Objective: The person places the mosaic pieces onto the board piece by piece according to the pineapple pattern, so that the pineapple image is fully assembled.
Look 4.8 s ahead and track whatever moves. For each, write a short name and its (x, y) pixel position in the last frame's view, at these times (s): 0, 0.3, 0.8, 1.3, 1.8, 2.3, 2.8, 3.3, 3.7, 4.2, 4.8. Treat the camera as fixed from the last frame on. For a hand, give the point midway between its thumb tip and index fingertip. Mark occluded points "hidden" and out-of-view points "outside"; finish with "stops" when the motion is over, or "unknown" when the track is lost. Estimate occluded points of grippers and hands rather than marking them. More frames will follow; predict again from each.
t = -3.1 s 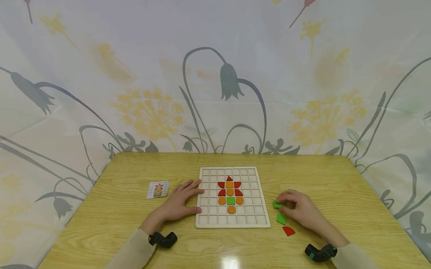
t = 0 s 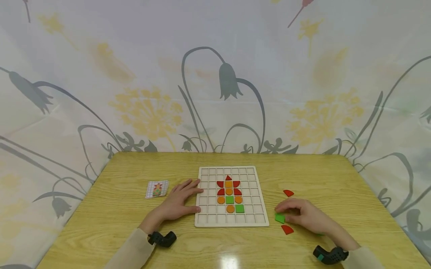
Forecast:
green square tile: (280, 218) (280, 218) (280, 212) (268, 206) (244, 207) (224, 210) stops
right hand: (280, 213) (280, 214) (277, 211) (267, 205) (246, 207) (227, 211) (225, 212) (224, 211) (230, 207) (271, 203) (317, 222)

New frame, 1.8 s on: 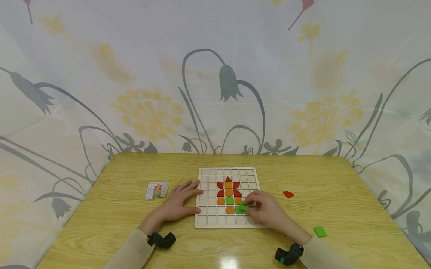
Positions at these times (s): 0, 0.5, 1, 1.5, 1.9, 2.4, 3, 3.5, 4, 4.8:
green square tile: (244, 208) (224, 211) stops
green square tile: (320, 232) (320, 232) (320, 232) (320, 232) (320, 232) (320, 232) (320, 232) (320, 232) (314, 223) (265, 211)
right hand: (246, 208) (227, 212) (225, 213) (224, 212) (229, 208) (270, 204) (316, 223) (321, 230) (311, 221) (264, 213)

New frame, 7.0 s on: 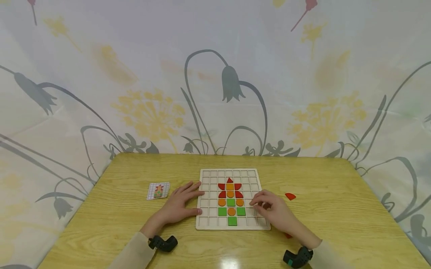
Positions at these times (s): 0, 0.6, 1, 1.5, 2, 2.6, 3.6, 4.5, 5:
red quarter-circle tile: (290, 196) (290, 196) (290, 196) (289, 196) (290, 196) (291, 195) (267, 201) (241, 220) (241, 221)
right hand: (253, 205) (291, 189) (292, 190) (289, 192) (291, 195) (289, 196) (267, 201) (245, 219) (243, 220)

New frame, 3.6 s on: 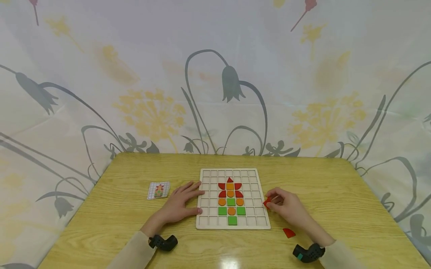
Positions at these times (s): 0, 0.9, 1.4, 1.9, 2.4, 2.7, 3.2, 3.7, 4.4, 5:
red quarter-circle tile: (267, 201) (241, 220) stops
red quarter-circle tile: (289, 232) (289, 232) (289, 232) (289, 232) (289, 232) (289, 232) (289, 232) (286, 231) (287, 222) (266, 215)
right hand: (267, 200) (245, 218) (243, 220) (246, 215) (272, 208) (282, 213) (283, 226) (285, 230) (285, 222) (265, 213)

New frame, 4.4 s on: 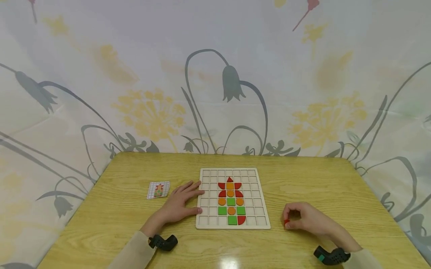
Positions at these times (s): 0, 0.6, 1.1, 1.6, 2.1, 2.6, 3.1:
red quarter-circle tile: (287, 222) (266, 215) (250, 211) (240, 206) (228, 211) (224, 218) (223, 220)
right hand: (285, 222) (265, 213) (248, 209) (240, 207) (228, 210) (223, 214) (221, 219)

